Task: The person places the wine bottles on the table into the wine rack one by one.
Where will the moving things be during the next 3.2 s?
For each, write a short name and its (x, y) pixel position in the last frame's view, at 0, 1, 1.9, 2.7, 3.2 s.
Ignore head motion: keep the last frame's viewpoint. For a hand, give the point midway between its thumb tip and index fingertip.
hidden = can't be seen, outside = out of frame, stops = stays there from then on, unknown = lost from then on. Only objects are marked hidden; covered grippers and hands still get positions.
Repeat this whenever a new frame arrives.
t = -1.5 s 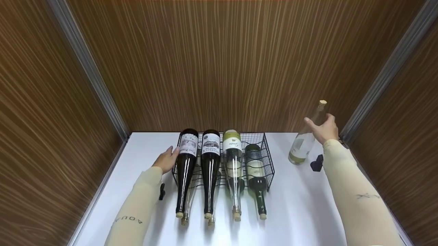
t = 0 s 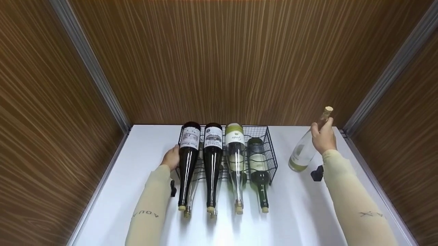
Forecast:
clear wine bottle with white and yellow-green label: (307, 145) (307, 162) (306, 161) (304, 152) (292, 152)
left hand: (182, 144) (178, 149) (191, 135) (204, 136) (211, 141)
right hand: (323, 118) (312, 147) (304, 162) (306, 157) (303, 160)

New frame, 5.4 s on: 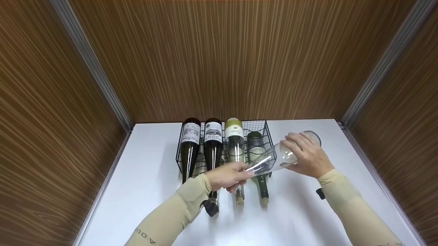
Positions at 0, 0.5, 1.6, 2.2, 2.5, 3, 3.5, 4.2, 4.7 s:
clear wine bottle with white and yellow-green label: (277, 157) (269, 147) (258, 148) stops
left hand: (259, 173) (263, 168) (272, 165) (273, 168) (274, 171) (273, 178) stops
right hand: (285, 152) (294, 133) (275, 145) stops

